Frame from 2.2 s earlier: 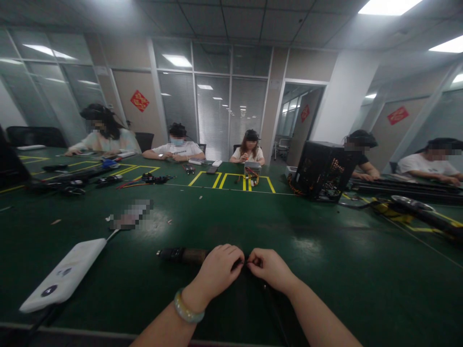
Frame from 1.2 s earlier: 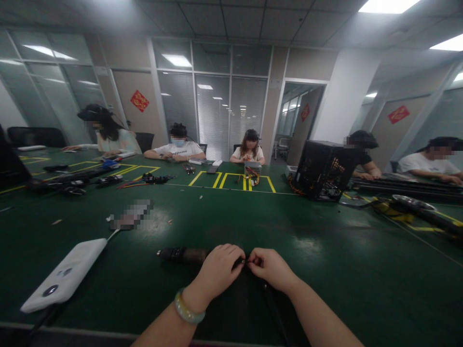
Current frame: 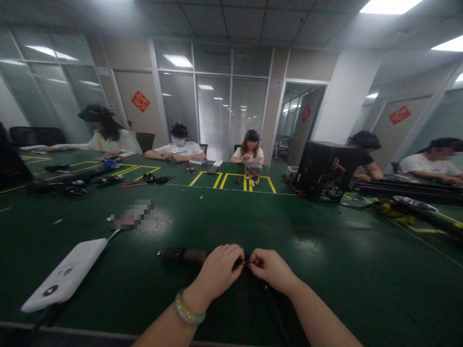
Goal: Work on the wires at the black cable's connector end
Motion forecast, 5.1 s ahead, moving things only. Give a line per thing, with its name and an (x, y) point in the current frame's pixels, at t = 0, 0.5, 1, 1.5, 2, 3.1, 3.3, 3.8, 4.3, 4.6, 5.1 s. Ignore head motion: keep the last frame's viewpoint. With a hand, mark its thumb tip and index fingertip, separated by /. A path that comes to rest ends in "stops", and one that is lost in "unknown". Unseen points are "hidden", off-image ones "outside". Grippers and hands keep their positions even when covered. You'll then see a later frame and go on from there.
black cylindrical tool with wired connector end: (203, 257) (202, 257) (203, 257) (202, 257) (203, 257) (212, 234) stops
left hand: (240, 265)/(243, 261) (240, 265)/(244, 263) (240, 266)/(243, 263) (241, 266)/(244, 262) (238, 265)/(243, 263) (243, 235)/(245, 234) stops
right hand: (251, 267)/(250, 267) (251, 267)/(250, 267) (251, 267)/(250, 268) (251, 267)/(250, 268) (251, 268)/(250, 268) (248, 237)/(249, 238) (249, 236)/(249, 238) (250, 238)/(250, 240) stops

